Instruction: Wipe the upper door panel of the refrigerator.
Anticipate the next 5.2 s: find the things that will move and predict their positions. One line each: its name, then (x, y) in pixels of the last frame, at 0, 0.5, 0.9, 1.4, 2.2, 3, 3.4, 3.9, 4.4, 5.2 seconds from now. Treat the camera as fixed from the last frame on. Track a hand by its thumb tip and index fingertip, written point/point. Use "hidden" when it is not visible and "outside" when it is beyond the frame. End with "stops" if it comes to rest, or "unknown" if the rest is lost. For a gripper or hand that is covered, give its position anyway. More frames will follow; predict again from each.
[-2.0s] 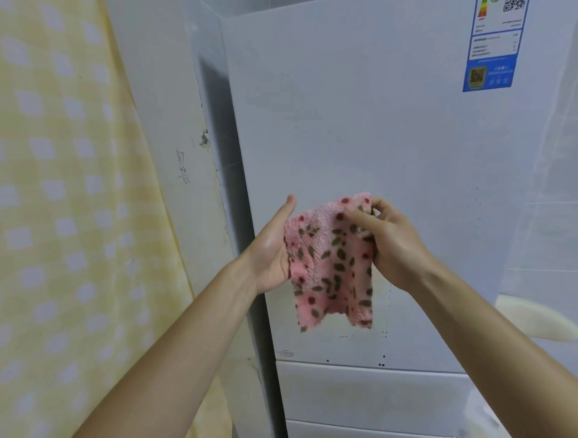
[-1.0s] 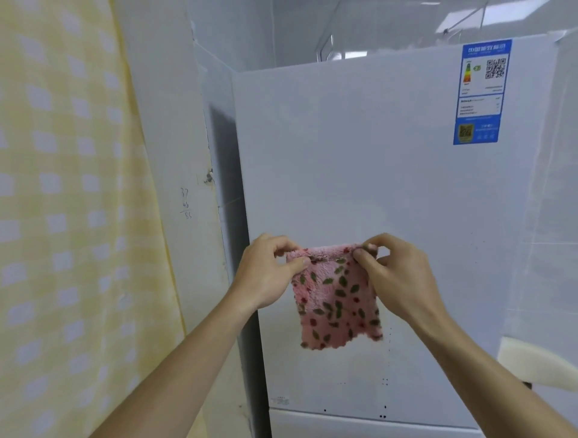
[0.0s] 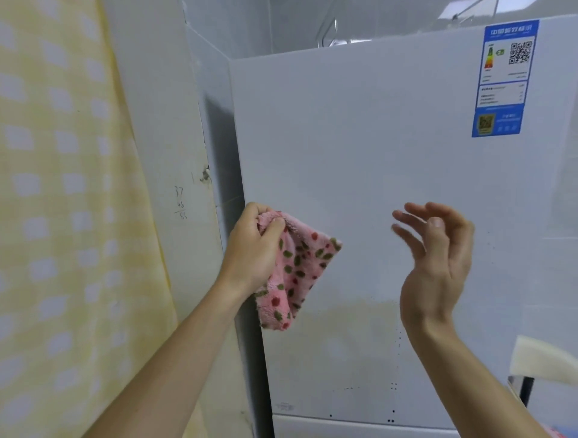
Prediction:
pink patterned cleaning cloth: (293, 266) (319, 325) (333, 303) (310, 232) (268, 108) (331, 146) (325, 272) (400, 123) (392, 277) (441, 273)
left hand: (277, 214)/(278, 219) (318, 274)/(314, 279) (326, 272)/(329, 276) (283, 205)/(279, 204) (206, 174)/(194, 148) (211, 189)/(193, 160) (226, 199)/(210, 169) (282, 212)/(268, 180) (302, 214)/(285, 180) (334, 214)/(321, 179)
right hand: (431, 221)/(424, 208) (323, 304)/(327, 294) (369, 287)/(359, 285) (292, 237)/(300, 208) (234, 115)/(244, 68) (298, 146)/(314, 108) (303, 278)/(298, 250) (359, 122)/(390, 81) (366, 285)/(366, 253) (411, 271)/(415, 241)

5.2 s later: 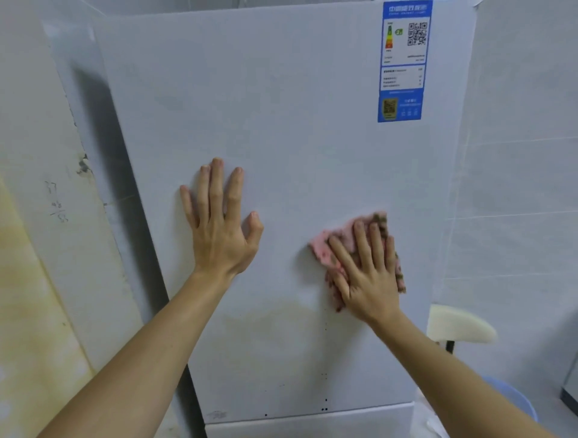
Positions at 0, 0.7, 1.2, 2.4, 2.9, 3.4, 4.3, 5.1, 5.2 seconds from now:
pink patterned cleaning cloth: (359, 262) (411, 183) (421, 197) (404, 63) (305, 219) (257, 233) (285, 233) (234, 250) (236, 248)
left hand: (248, 207)/(229, 168) (267, 204)/(251, 168) (268, 206)/(253, 168) (267, 210)/(253, 171) (224, 225)/(210, 189) (201, 227)/(196, 194) (242, 224)/(246, 208) (200, 209)/(213, 199) (199, 211)/(211, 202)
right hand: (333, 262)/(334, 231) (389, 173)/(404, 141) (393, 189)/(407, 156) (376, 47)/(396, 1) (285, 215)/(278, 184) (238, 234)/(235, 200) (309, 231)/(301, 193) (270, 287)/(256, 269) (262, 298)/(257, 305)

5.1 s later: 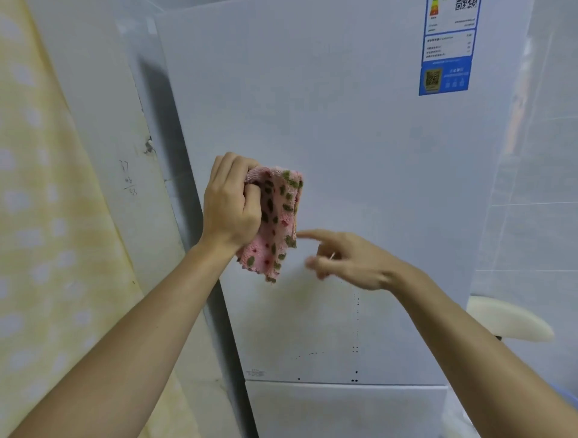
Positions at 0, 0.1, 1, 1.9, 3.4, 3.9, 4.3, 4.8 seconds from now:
pink patterned cleaning cloth: (273, 221) (275, 219) (254, 226) (284, 218) (262, 206) (277, 248) (280, 281) (277, 313)
left hand: (244, 183)/(255, 175) (243, 185)/(253, 177) (227, 191)/(233, 191) (235, 191)/(236, 182) (181, 209)/(156, 182) (256, 234)/(264, 211) (278, 261)/(271, 234) (271, 262)/(282, 266)
right hand: (305, 255)/(293, 240) (297, 265)/(292, 272) (321, 229)/(319, 243) (273, 223)/(279, 199) (242, 224)/(244, 190) (259, 249)/(272, 218) (267, 235)/(277, 232) (294, 252)/(300, 238)

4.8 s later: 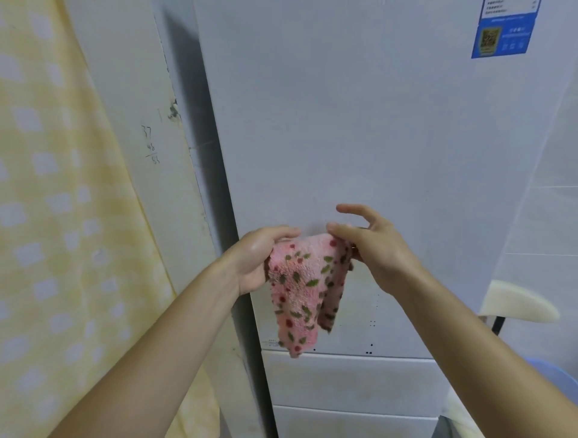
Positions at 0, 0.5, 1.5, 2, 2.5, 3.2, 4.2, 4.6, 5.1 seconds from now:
pink patterned cleaning cloth: (307, 284) (321, 268) (254, 250) (287, 245) (296, 238) (345, 212) (352, 146) (344, 243) (389, 161)
left hand: (302, 234)/(311, 239) (306, 236)/(302, 238) (247, 206)/(237, 218) (280, 207)/(269, 214) (287, 203)/(276, 208) (337, 185)/(327, 179) (217, 185)/(186, 159) (226, 190)/(191, 161) (241, 184)/(221, 153)
right hand: (326, 224)/(331, 210) (352, 231)/(352, 235) (336, 240)/(338, 241) (349, 223)/(365, 200) (340, 251)/(342, 255) (365, 183)/(378, 176) (316, 154)/(333, 115) (321, 255)/(312, 232) (362, 166)/(373, 133)

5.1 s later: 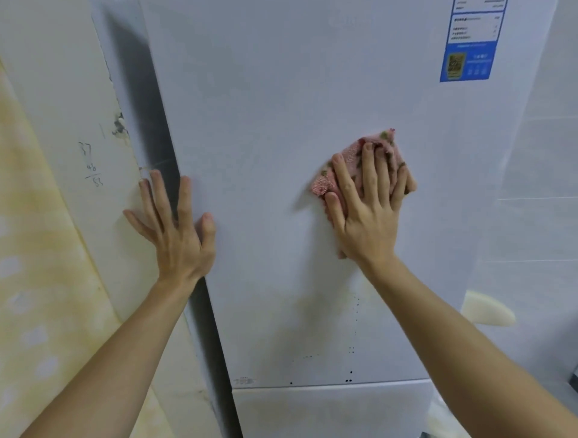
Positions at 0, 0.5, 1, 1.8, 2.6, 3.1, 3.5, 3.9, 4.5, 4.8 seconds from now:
pink patterned cleaning cloth: (363, 182) (378, 228) (397, 281) (446, 278) (325, 287) (280, 194) (256, 274) (305, 201) (273, 185) (261, 254)
left hand: (203, 209)/(179, 175) (220, 215)/(206, 179) (220, 215)/(205, 180) (220, 216)/(204, 181) (220, 216)/(206, 181) (194, 222)/(171, 186) (196, 221)/(173, 188) (208, 216)/(186, 181) (208, 228)/(178, 188) (210, 228)/(180, 187)
right hand: (335, 188)/(346, 154) (349, 236)/(354, 204) (373, 288)/(377, 260) (427, 275)/(447, 249) (314, 301)/(304, 279) (262, 209)/(264, 176) (265, 284)/(240, 268) (287, 217)/(293, 183) (290, 198)/(258, 171) (270, 262)/(246, 252)

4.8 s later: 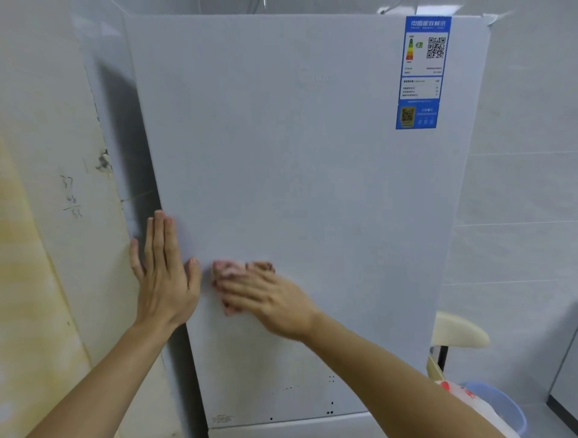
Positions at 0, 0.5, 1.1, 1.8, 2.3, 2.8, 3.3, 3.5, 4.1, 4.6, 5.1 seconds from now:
pink patterned cleaning cloth: (240, 283) (339, 185) (377, 241) (255, 308) (309, 194) (236, 336) (221, 304) (218, 338) (204, 354) (207, 326) (214, 366)
left hand: (190, 258)/(161, 219) (191, 257)/(163, 217) (192, 258)/(165, 218) (189, 258)/(163, 220) (186, 259)/(164, 218) (163, 286)/(145, 245) (155, 311)/(127, 283) (162, 327)/(135, 303) (160, 328)/(137, 304) (161, 337)/(141, 312) (173, 358)/(151, 335)
right hand: (249, 291)/(225, 281) (342, 188)/(326, 169) (384, 242)/(366, 225) (269, 315)/(244, 306) (312, 211)/(305, 175) (250, 348)/(220, 338) (236, 318)/(203, 301) (227, 349)/(199, 339) (207, 376)/(187, 364) (211, 333)/(185, 319) (221, 365)/(190, 364)

